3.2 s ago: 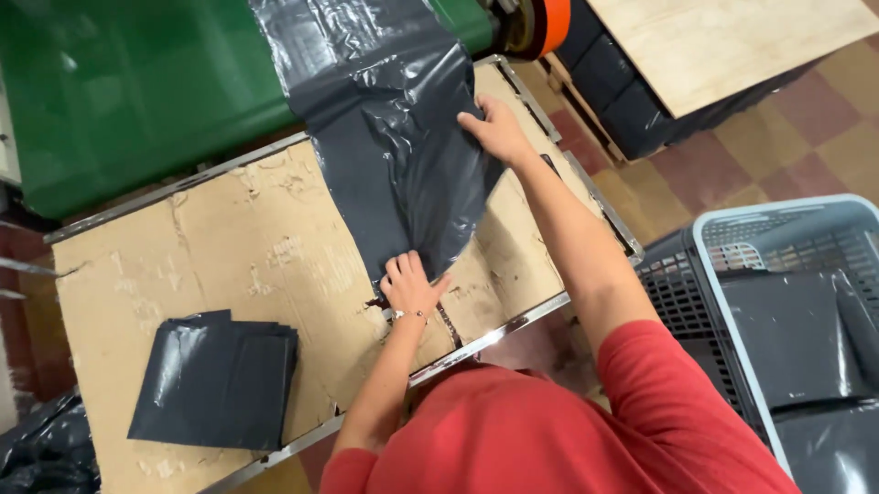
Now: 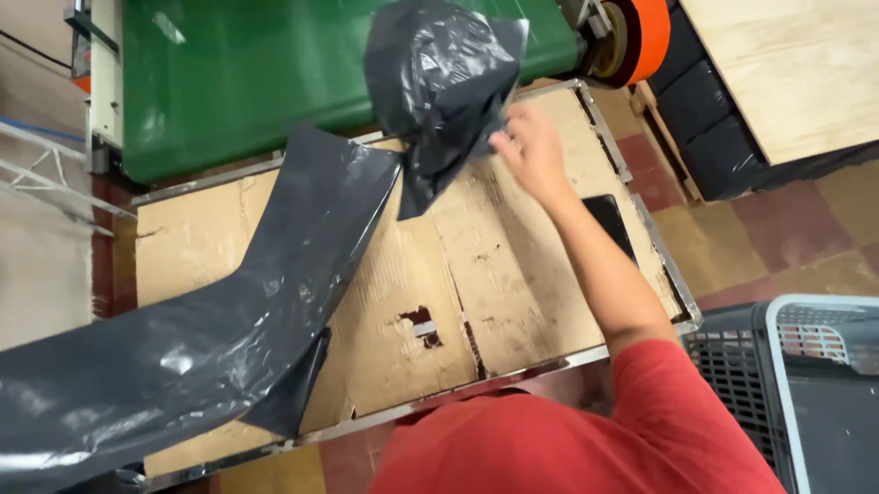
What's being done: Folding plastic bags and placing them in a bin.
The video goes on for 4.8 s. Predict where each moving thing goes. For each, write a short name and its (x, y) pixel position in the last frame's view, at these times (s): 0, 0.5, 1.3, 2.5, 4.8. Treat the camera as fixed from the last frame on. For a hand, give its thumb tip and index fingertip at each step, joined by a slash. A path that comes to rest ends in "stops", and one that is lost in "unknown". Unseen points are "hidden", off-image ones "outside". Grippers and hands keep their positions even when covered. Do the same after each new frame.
long dark gray plastic bag: hidden (230, 356) (228, 365) (268, 337) (268, 337)
wrinkled dark gray plastic bag: (442, 89) (432, 184) (412, 295) (428, 342) hidden
right hand: (488, 140)/(508, 144) (475, 109)/(502, 132) (500, 308)/(491, 270) (452, 407)/(471, 395) unknown

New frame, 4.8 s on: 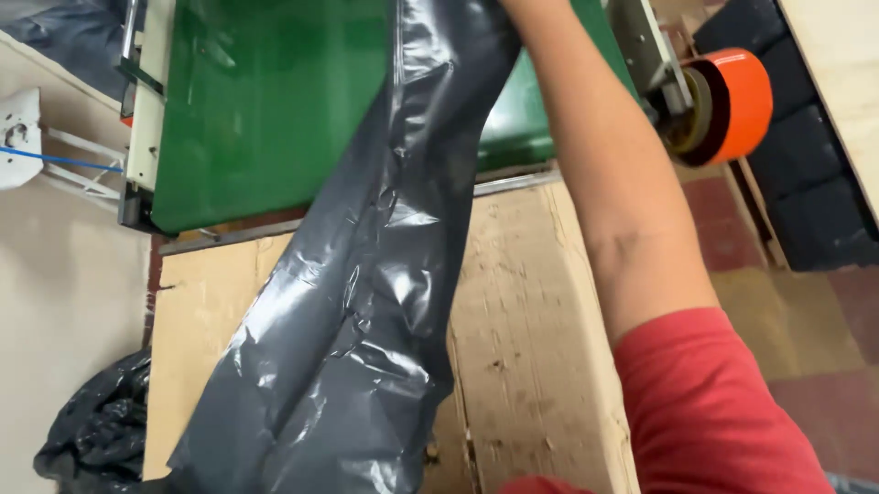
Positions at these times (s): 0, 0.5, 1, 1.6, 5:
long dark gray plastic bag: (247, 377) (247, 377) (247, 377) (247, 377) (286, 235)
wrinkled dark gray plastic bag: hidden (435, 222) (441, 233) (422, 362) (466, 277)

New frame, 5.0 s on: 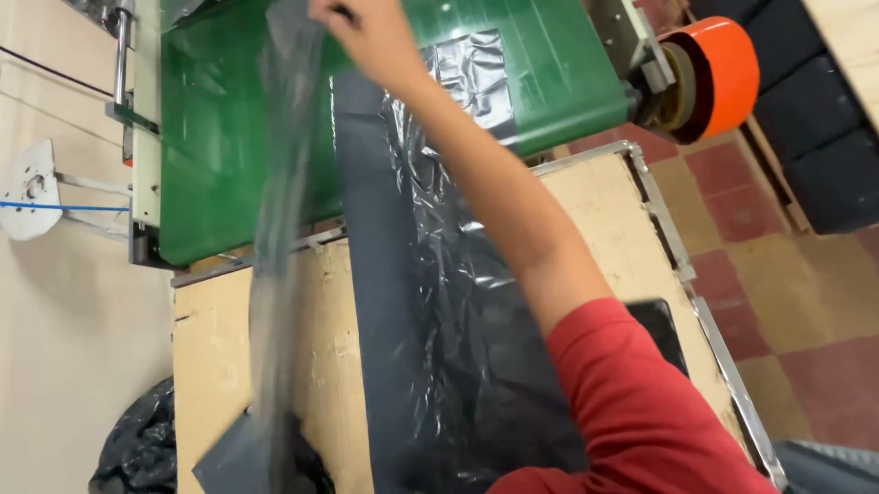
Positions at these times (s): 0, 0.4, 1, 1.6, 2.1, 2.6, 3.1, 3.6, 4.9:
long dark gray plastic bag: (282, 261) (392, 251) (415, 256) (449, 320) (482, 345) (503, 329) (492, 299) (511, 368) (479, 282)
right hand: (324, 13)/(316, 15) (482, 93)/(470, 87) (494, 111)/(494, 96) (549, 351)/(547, 357) (536, 433)/(556, 418) (561, 424)/(601, 410) (540, 430)/(558, 406) outside (534, 353)/(579, 325)

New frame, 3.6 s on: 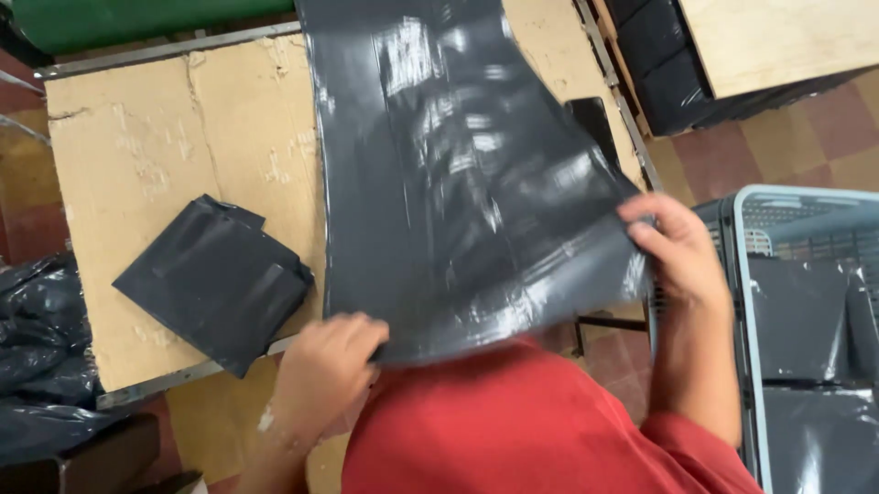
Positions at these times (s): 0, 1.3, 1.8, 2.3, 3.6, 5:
long dark gray plastic bag: (460, 192) (413, 93) (413, 110) (419, 127) (430, 181) (477, 191)
left hand: (363, 367)/(382, 339) (333, 230)/(337, 234) (351, 231)/(339, 229) (452, 166)/(434, 130) (340, 187)/(307, 167) (419, 159)/(420, 182)
right hand: (632, 230)/(627, 214) (507, 121)/(536, 109) (543, 180)/(552, 163) (467, 42)/outside (543, 202)/(546, 200) (518, 240)/(507, 242)

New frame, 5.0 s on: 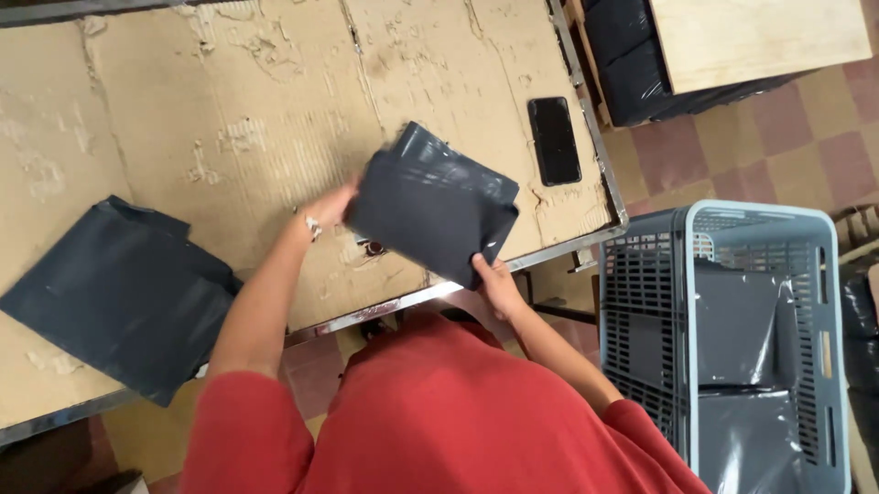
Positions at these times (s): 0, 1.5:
long dark gray plastic bag: (434, 203) (420, 215)
folded dark gray plastic bags: (121, 295) (145, 307)
left hand: (371, 168)/(374, 187) (101, 277)/(84, 261)
right hand: (476, 250)/(465, 251) (316, 351)/(322, 296)

